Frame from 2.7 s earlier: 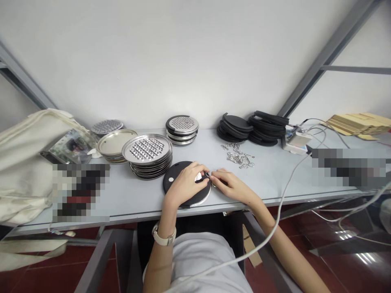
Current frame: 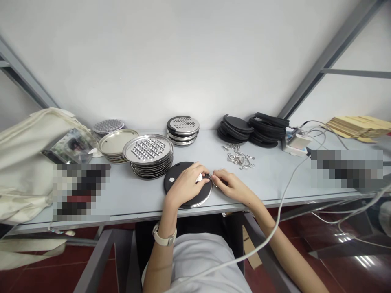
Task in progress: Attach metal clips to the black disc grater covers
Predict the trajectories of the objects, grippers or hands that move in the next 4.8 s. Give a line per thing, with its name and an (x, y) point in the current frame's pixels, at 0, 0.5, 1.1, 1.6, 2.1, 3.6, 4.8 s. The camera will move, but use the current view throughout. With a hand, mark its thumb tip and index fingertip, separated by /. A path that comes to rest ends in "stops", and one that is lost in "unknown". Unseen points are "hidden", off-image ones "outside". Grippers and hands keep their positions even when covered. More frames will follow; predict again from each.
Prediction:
right hand: (212, 177)/(219, 186) (212, 178)/(217, 187) (211, 178)/(216, 187) (211, 178)/(215, 185) (212, 178)/(216, 185) (213, 181)/(208, 175) (213, 184)/(207, 174)

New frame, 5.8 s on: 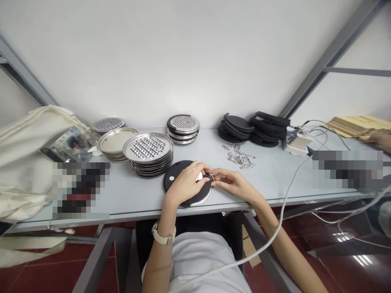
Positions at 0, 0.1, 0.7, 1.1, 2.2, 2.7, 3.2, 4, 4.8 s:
right hand: (213, 183)/(206, 173) (213, 183)/(206, 172) (215, 176)/(212, 178) (215, 177)/(213, 173) (214, 177)/(209, 172) (214, 177)/(210, 175) (214, 178)/(211, 173) (214, 177)/(209, 172) (214, 179)/(208, 170)

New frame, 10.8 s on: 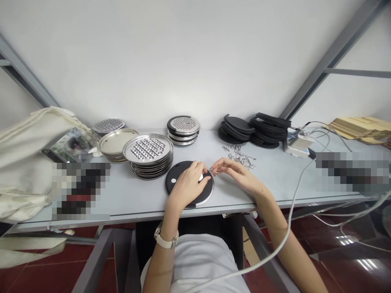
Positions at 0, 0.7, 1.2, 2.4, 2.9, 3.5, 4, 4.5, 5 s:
right hand: (220, 168)/(213, 170) (215, 173)/(210, 169) (215, 172)/(213, 172) (212, 171)/(210, 169) (214, 169)/(211, 169) (215, 170)/(210, 170) stops

